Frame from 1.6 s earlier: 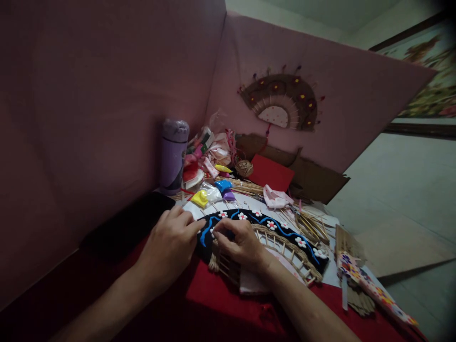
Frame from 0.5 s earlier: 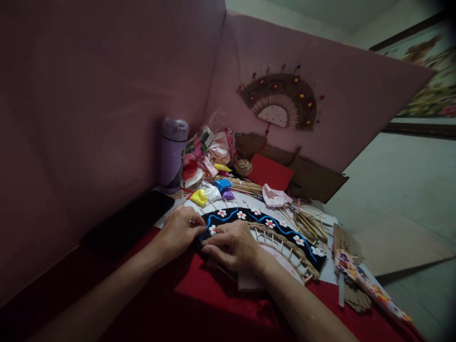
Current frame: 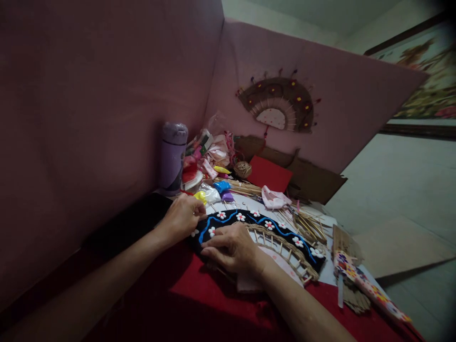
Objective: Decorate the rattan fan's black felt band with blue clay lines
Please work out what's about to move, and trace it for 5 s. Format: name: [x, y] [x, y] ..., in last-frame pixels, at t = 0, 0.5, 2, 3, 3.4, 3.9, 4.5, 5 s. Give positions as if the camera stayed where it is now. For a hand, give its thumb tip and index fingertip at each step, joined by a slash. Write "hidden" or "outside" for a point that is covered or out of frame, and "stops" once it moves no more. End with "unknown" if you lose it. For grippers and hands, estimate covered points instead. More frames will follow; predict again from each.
left hand: [204, 214]/[205, 216] [205, 213]/[206, 215] [209, 195]/[203, 197] [199, 215]/[204, 218] [196, 204]/[202, 208] [205, 215]/[207, 218] [203, 220]/[208, 225] [210, 220]/[208, 225]
right hand: [204, 251]/[202, 251] [216, 226]/[210, 224] [214, 228]/[207, 226] [216, 227]/[209, 221] [214, 227]/[208, 223] [220, 224]/[209, 220] [221, 220]/[212, 214] [219, 220]/[211, 218]

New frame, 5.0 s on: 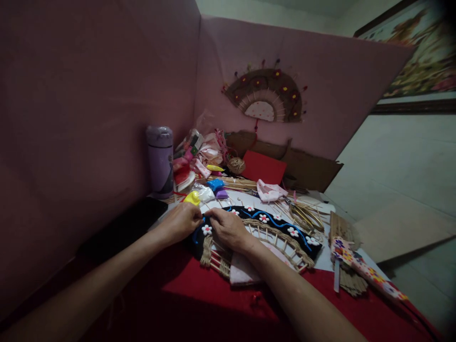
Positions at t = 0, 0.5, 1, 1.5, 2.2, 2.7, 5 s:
left hand: [203, 219]/[202, 224] [196, 221]/[201, 224] [198, 214]/[198, 219] [195, 220]/[201, 224] [196, 220]/[203, 224] [195, 221]/[204, 223] [199, 192]/[206, 189]
right hand: [212, 218]/[204, 216] [218, 214]/[208, 206] [217, 215]/[209, 205] [218, 214]/[209, 203] [217, 214]/[207, 202] [216, 219]/[206, 206] [230, 198]/[222, 191]

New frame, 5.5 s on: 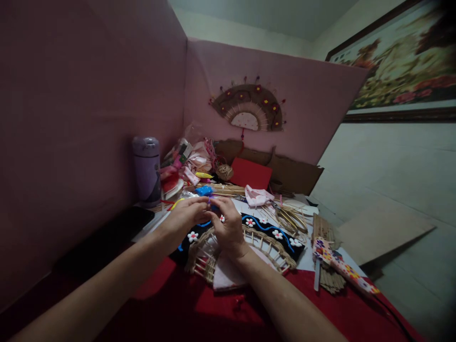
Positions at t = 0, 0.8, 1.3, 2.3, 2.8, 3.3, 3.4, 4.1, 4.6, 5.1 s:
small lump of blue clay: [211, 208] [222, 201] [214, 206] [244, 191] [259, 184] hidden hidden hidden hidden hidden
left hand: [211, 205]/[214, 200] [198, 217]/[202, 214] [192, 228]/[199, 225] [191, 229]/[198, 225] [190, 224]/[197, 226] [186, 215]/[186, 219] [187, 217]/[189, 220] [179, 223]/[191, 220] [177, 220]/[188, 219] [176, 212]/[180, 211]
right hand: [210, 211]/[208, 201] [226, 196]/[224, 200] [216, 200]/[215, 203] [209, 210]/[208, 212] [252, 164]/[254, 178] [222, 213]/[221, 215] [218, 217]/[212, 213] [212, 229]/[195, 213] [207, 228]/[191, 216] [212, 223]/[193, 206]

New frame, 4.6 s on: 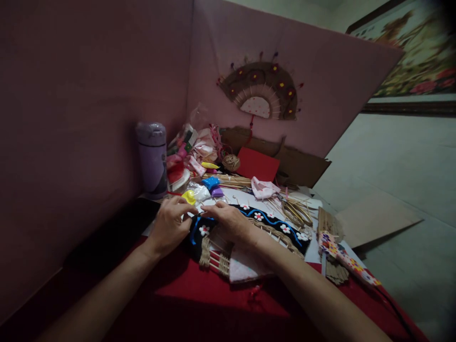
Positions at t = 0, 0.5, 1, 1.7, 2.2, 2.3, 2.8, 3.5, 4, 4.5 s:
left hand: [187, 214]/[199, 212] [186, 205]/[189, 204] [190, 219]/[207, 214] [191, 220]/[208, 214] [189, 222]/[204, 206] [189, 223]/[205, 206] [190, 220]/[202, 202] [192, 212]/[197, 212] [187, 216]/[197, 214] [186, 218]/[197, 218]
right hand: [217, 222]/[200, 209] [223, 217]/[204, 200] [225, 228]/[205, 211] [229, 225]/[208, 207] [223, 226]/[203, 208] [220, 225]/[201, 209] [216, 225]/[198, 212] [222, 226]/[201, 211] [217, 224]/[198, 209] [222, 223]/[202, 205]

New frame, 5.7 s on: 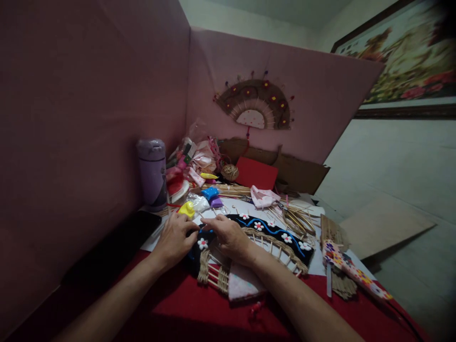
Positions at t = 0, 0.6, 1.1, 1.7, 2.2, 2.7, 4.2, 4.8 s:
small lump of blue clay: hidden hidden hidden [239, 208] [232, 208] [227, 212] hidden [250, 212]
left hand: [198, 229]/[202, 232] [192, 229]/[201, 227] [190, 214]/[186, 216] [191, 207]/[188, 212] [228, 210]/[226, 214] [225, 206]/[222, 218] [216, 199]/[214, 209] [220, 201]/[217, 211]
right hand: [220, 239]/[200, 222] [219, 238]/[203, 218] [234, 203]/[229, 199] [233, 210]/[237, 197] [231, 218]/[229, 201] [228, 215]/[225, 214] [272, 191]/[265, 195] [242, 202]/[241, 212]

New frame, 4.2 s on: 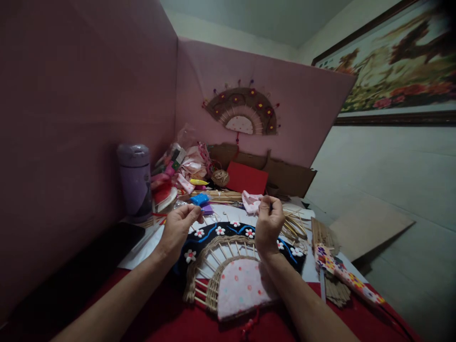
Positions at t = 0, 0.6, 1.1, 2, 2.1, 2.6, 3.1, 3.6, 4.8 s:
left hand: [204, 207]/[202, 218] [207, 209]/[204, 220] [207, 210]/[203, 214] [204, 210]/[199, 216] [204, 211]/[200, 212] [193, 232]/[194, 233] [190, 239]/[189, 239] [185, 235]/[188, 235] [177, 234]/[183, 238]
right hand: [261, 196]/[254, 201] [230, 209]/[230, 219] [233, 208]/[230, 214] [227, 215]/[224, 220] [226, 215]/[223, 221] [225, 217]/[222, 222] [224, 219]/[221, 223] [223, 220]/[220, 224] [230, 214]/[227, 218]

